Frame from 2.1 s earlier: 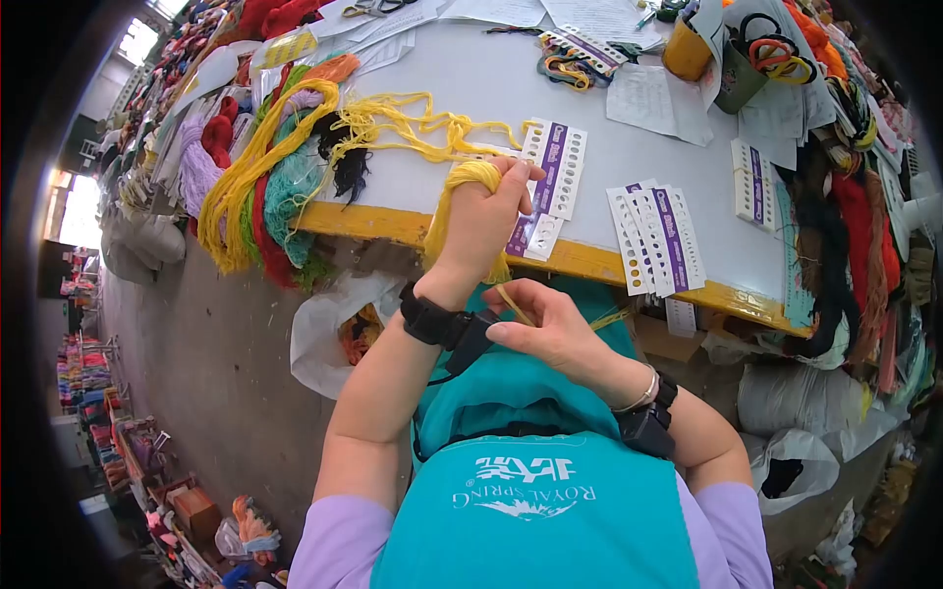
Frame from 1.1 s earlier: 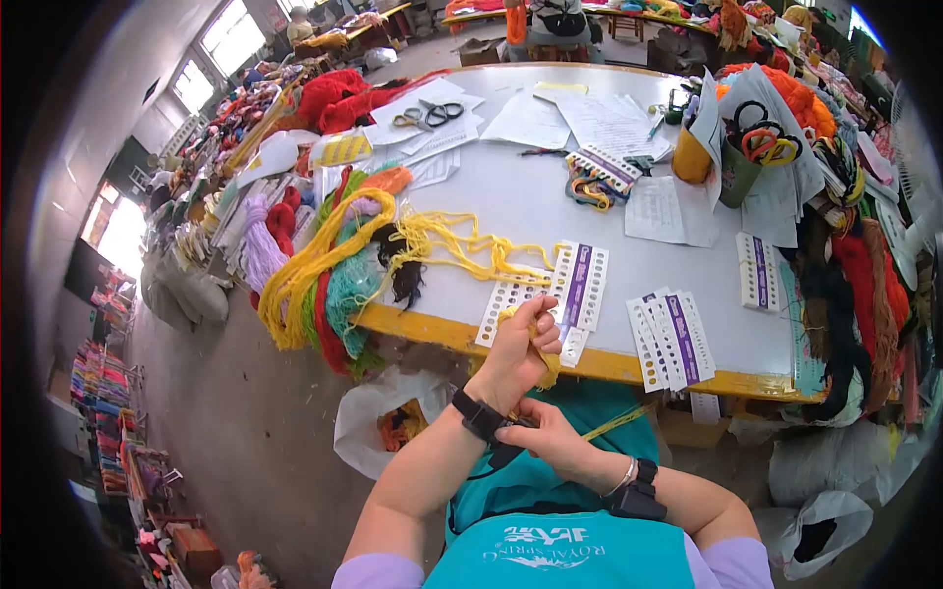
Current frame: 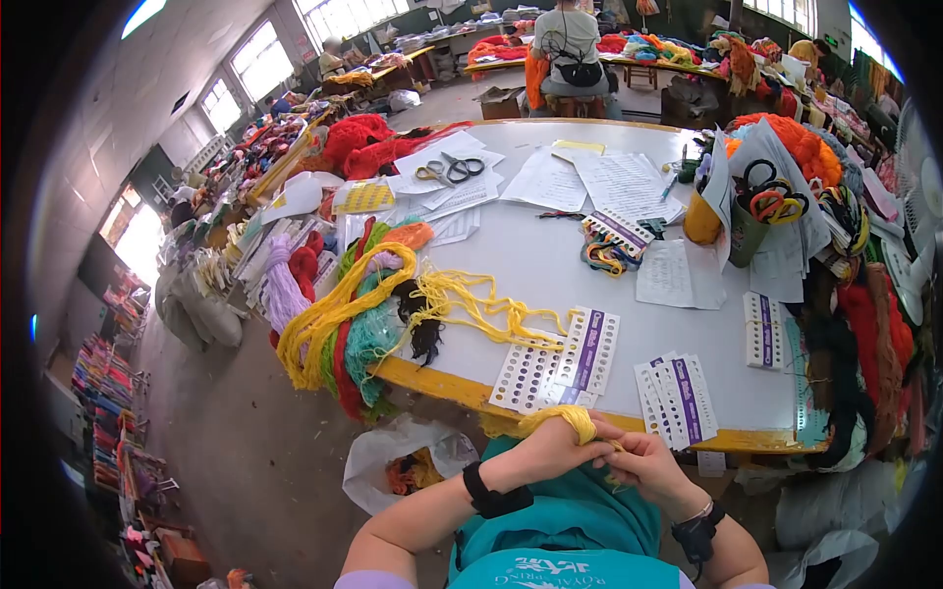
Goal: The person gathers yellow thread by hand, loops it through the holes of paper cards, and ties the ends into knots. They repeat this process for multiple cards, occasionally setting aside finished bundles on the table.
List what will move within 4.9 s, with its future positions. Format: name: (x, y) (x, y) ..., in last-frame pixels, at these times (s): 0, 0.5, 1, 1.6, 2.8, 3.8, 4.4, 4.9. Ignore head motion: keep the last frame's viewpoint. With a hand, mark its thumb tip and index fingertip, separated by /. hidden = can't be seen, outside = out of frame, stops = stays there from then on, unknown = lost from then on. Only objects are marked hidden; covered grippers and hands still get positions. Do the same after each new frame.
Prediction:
yellow thread skein: (566, 421) (566, 407) (592, 384) (601, 384) (602, 376) (592, 364) (585, 359) (585, 361)
white and purple thread card: hidden hidden hidden hidden (659, 405) (637, 412) (636, 413) (639, 421)
yellow thread strand: (616, 459) (625, 441) (719, 401) (747, 384) (748, 391) (734, 404) (735, 404) (720, 396)
left hand: (609, 451)/(619, 440) (597, 420)/(602, 431) (634, 398)/(642, 394) (652, 391)/(656, 380) (636, 378)/(637, 375) (625, 376)/(630, 362) (616, 369)/(616, 370) (613, 368)/(615, 372)
right hand: (610, 454)/(600, 453) (655, 448)/(651, 463) (808, 388)/(808, 390) (635, 417)/(635, 362) (667, 361)/(666, 362) (646, 369)/(645, 367) (637, 371)/(641, 371) (628, 375)/(641, 367)

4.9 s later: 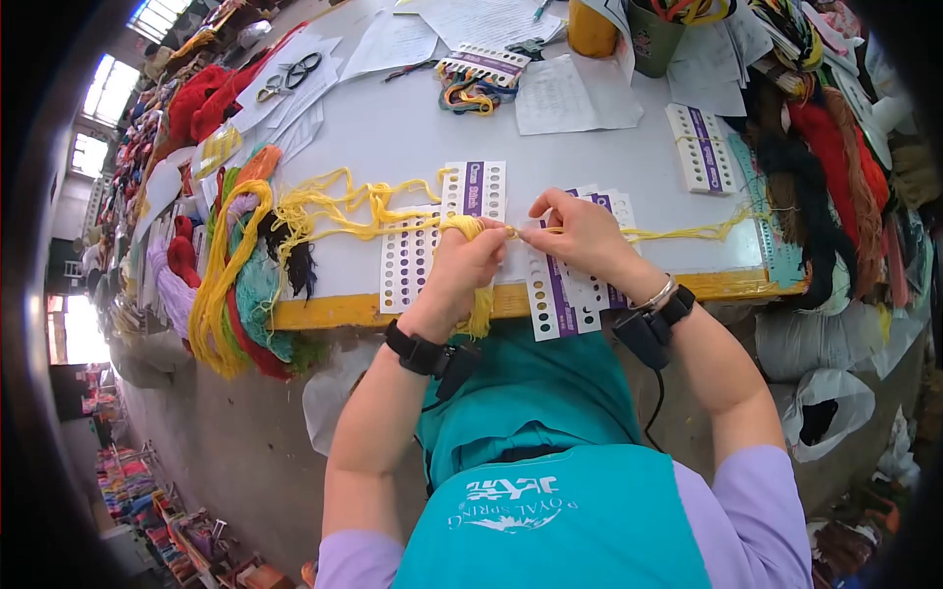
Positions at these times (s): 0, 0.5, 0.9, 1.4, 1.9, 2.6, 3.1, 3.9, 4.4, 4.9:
yellow thread skein: (463, 231) (484, 229) (466, 274) (297, 280) (379, 267) (430, 324) (422, 324) (375, 230) (310, 180) (281, 267)
white and purple thread card: (560, 287) (558, 288) (560, 290) (556, 278) (546, 280) (574, 217) (524, 261) stops
white and purple thread card: (474, 199) (474, 199) (474, 199) (474, 199) (474, 199) (506, 251) (498, 255) (487, 255) stops
yellow thread strand: (663, 234) (664, 232) (510, 236) (426, 222) (435, 181) (435, 181) (435, 181) (435, 181) (434, 180) (442, 181)
left hand: (503, 229)/(508, 233) (529, 237)/(536, 235) (475, 233)/(470, 251) (268, 212)/(281, 206) (407, 247)/(422, 229) (478, 318)/(484, 295) (467, 309)/(471, 290) (402, 233)/(399, 231) (336, 171)/(332, 164) (298, 237)/(314, 223)
right hand: (526, 233)/(543, 217) (528, 222)/(532, 215) (531, 226)/(534, 231) (540, 228)/(534, 221) (513, 253)/(514, 230) (564, 267)/(560, 220) (510, 323)/(504, 278) (518, 318)/(507, 278) (520, 322)/(508, 277) (481, 346)/(476, 312)

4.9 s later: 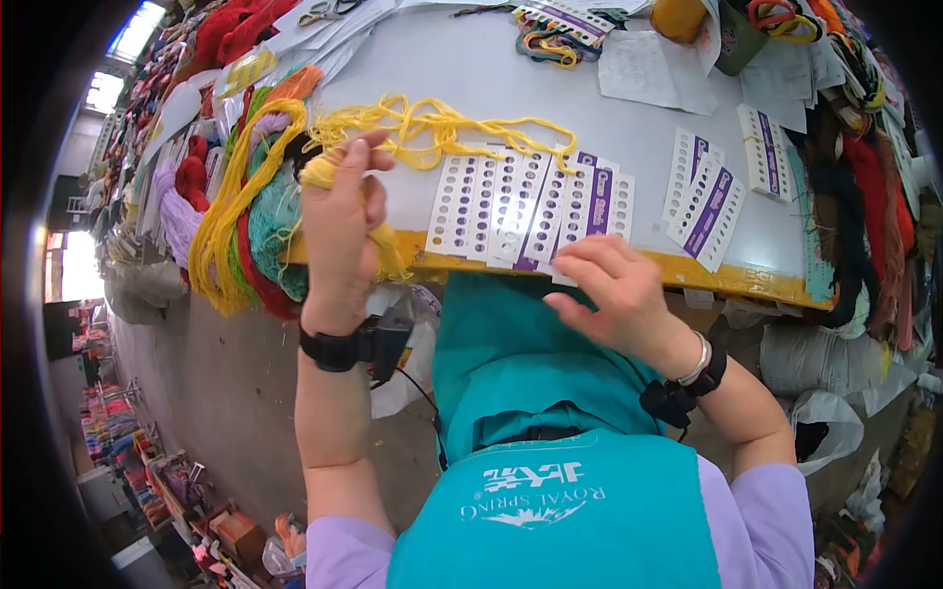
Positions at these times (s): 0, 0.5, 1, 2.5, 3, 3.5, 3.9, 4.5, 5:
yellow thread skein: (327, 180) (412, 196) (427, 205) (493, 280) (490, 281) (470, 282) (410, 290) (363, 325) (587, 340)
yellow thread strand: hidden hidden hidden (514, 261) (523, 260) (520, 286) (594, 317) hidden hidden
left hand: (358, 145)/(378, 134) (464, 175)/(474, 171) (477, 196)/(493, 197) (494, 244)/(542, 238) (498, 251)/(527, 239) (498, 289)/(511, 289) (312, 267)/(315, 286) (300, 268)/(319, 254) (673, 391)/(665, 346)
right hand: (554, 303)/(558, 265) (440, 377)/(428, 342) (467, 345)/(457, 322) (511, 284)/(503, 279) (538, 273)/(538, 273) (546, 308)/(544, 309) (728, 276)/(730, 299) (818, 263)/(813, 267) (643, 228)/(654, 236)

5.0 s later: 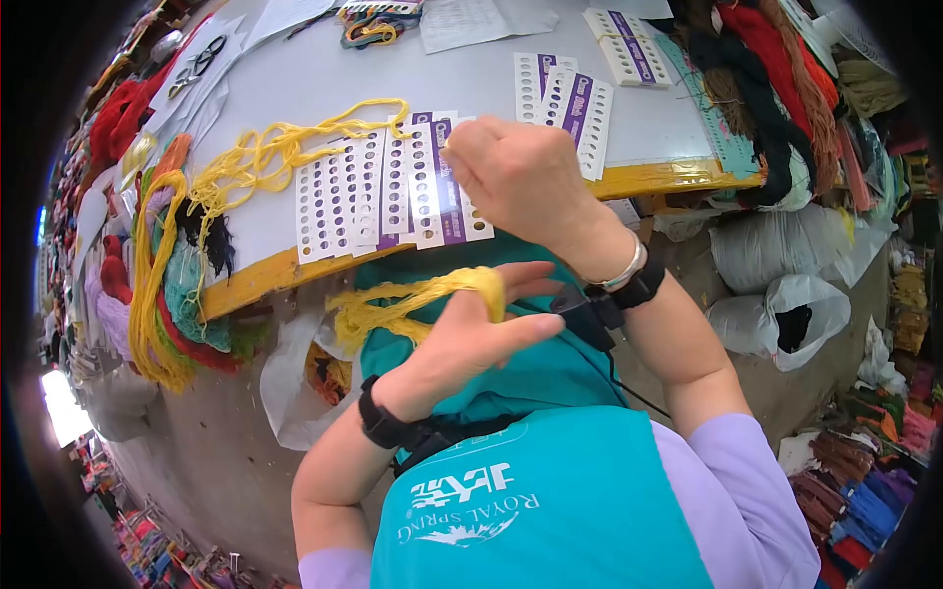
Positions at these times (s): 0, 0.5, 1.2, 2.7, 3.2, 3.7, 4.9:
yellow thread skein: (442, 292) (446, 297) (448, 290) (441, 287) (439, 288) (372, 259) (446, 280)
yellow thread strand: hidden hidden hidden hidden hidden (553, 187) (465, 119)
left hand: (557, 316)/(548, 271) (583, 298)/(569, 297) (579, 281)/(565, 296) (571, 272)/(557, 294) (587, 293)/(575, 295) (419, 248)/(446, 219) (603, 284)/(583, 287)
right hand: (457, 153)/(473, 156) (440, 152)/(455, 155) (444, 130)/(452, 146) (472, 94)/(463, 109) (461, 124)/(447, 139) (558, 96)/(539, 97) (467, 134)/(465, 126)

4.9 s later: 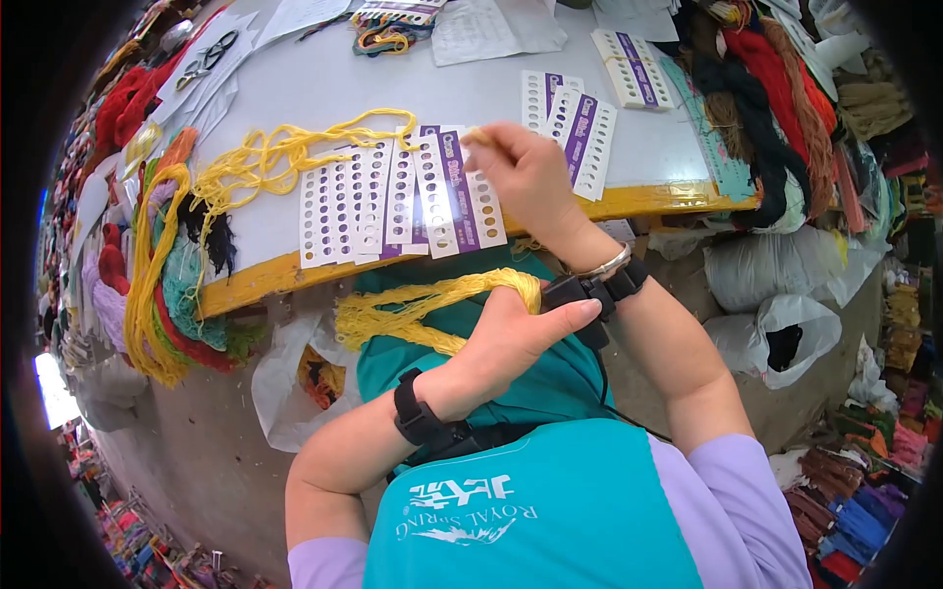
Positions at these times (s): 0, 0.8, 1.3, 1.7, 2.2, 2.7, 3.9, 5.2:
yellow thread skein: (449, 293) (232, 331) (379, 99) (401, 126) (394, 111) (415, 127) (440, 131) (433, 124)
white and purple thread card: (581, 140) (581, 140) (581, 140) (555, 155) (549, 145) (549, 145) (533, 184) (536, 190)
yellow thread strand: (474, 137) (647, 191) (627, 172) (612, 182) (513, 145) (518, 140) (533, 141) (501, 154)
left hand: (601, 303)/(581, 305) (86, 329)/(85, 296) (446, 91)/(461, 99) (465, 128)/(478, 133) (472, 115)/(471, 134) (477, 127)/(494, 138) (499, 139)/(498, 122) (492, 137)/(491, 152)
right hand: (476, 151)/(474, 144) (628, 138)/(605, 100) (580, 102)/(564, 74) (554, 128)/(534, 103) (501, 148)/(479, 108) (534, 131)/(533, 128) (520, 128)/(521, 127) (492, 131)/(506, 128)

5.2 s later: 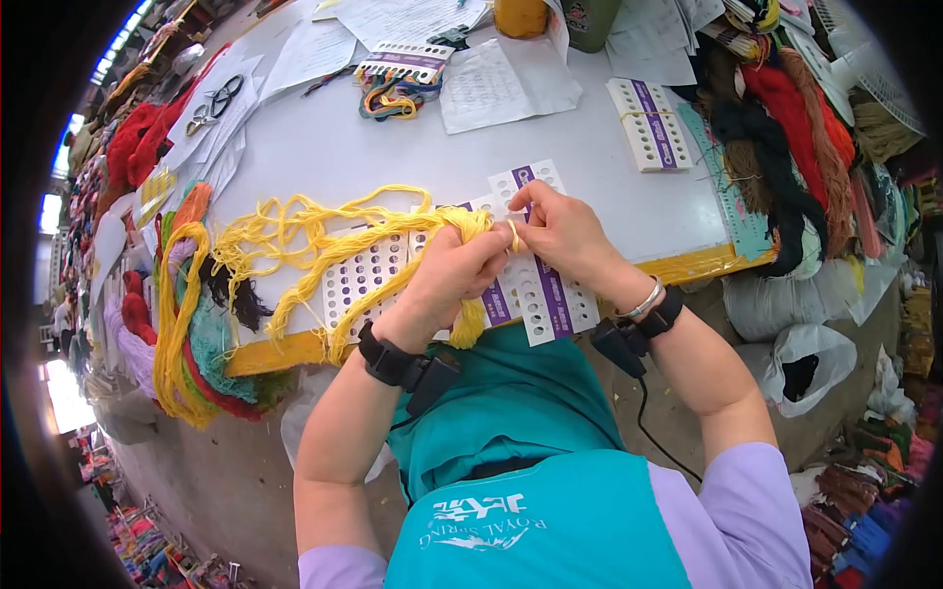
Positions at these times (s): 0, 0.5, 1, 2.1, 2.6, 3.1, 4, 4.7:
yellow thread skein: (446, 224) (459, 215) (271, 346) (425, 314) (424, 318) (417, 318) (353, 320) (363, 316)
white and purple thread card: (492, 289) (492, 289) (492, 289) (484, 262) (492, 265) (486, 263) (458, 249) (458, 249)
white and purple thread card: (551, 284) (557, 286) (552, 284) (556, 273) (590, 263) (583, 271) stops
yellow thread strand: (517, 237) (530, 214) (376, 244) (389, 226) stops
left hand: (507, 236)/(506, 253) (523, 220)/(520, 231) (182, 288)/(183, 303) (485, 333)/(503, 300) (478, 324)/(494, 299) (477, 323)/(492, 291) (381, 308)/(407, 280) (382, 307)/(422, 277)
right hand: (506, 223)/(521, 213) (519, 213)/(518, 223) (520, 219)/(520, 229) (557, 337)/(550, 259) (566, 308)/(577, 227) (554, 289)/(560, 222) (423, 308)/(421, 311) (418, 320)/(416, 316)

